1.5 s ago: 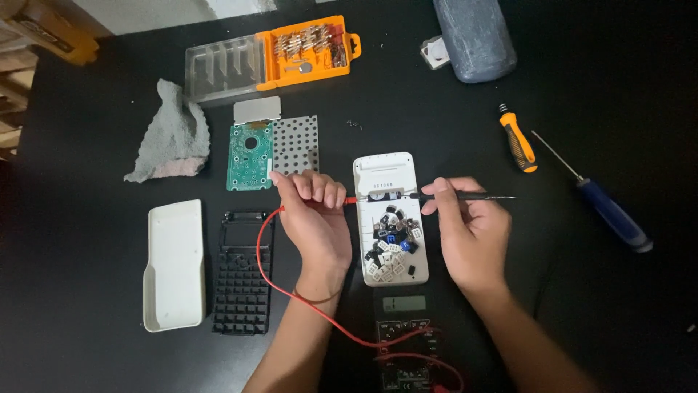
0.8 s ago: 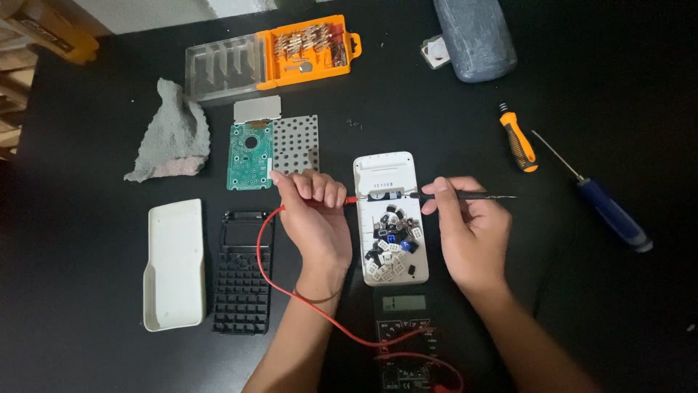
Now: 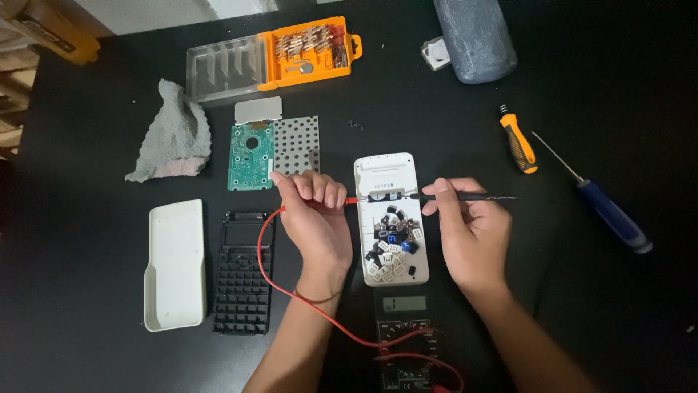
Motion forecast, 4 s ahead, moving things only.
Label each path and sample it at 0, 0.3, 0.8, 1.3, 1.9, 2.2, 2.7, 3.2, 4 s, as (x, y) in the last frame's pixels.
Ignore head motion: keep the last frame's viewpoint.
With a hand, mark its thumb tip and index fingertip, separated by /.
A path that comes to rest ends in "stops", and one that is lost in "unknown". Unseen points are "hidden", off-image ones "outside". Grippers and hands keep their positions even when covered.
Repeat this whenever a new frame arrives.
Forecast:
left hand: (270, 174)/(307, 198) (267, 173)/(307, 198) (266, 175)/(304, 198) (266, 174)/(305, 199) (265, 174)/(306, 197) (264, 173)/(305, 198) (266, 172)/(305, 197) (266, 173)/(305, 197) (250, 182)/(303, 217)

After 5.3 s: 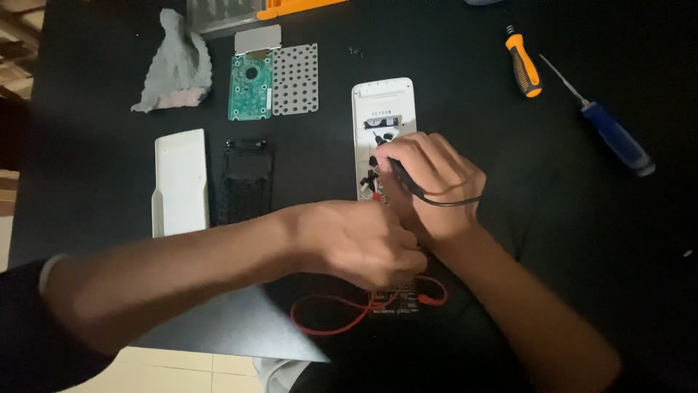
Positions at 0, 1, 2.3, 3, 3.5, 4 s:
red multimeter probe with lead: (377, 198) (297, 110) stops
black multimeter probe with lead: (400, 172) (452, 102) (437, 94) stops
left hand: (404, 277)/(388, 267) (248, 61)/(279, 83) (247, 77)/(288, 89) stops
right hand: (380, 159)/(380, 162) (449, 89)/(424, 103) (439, 76)/(416, 94) stops

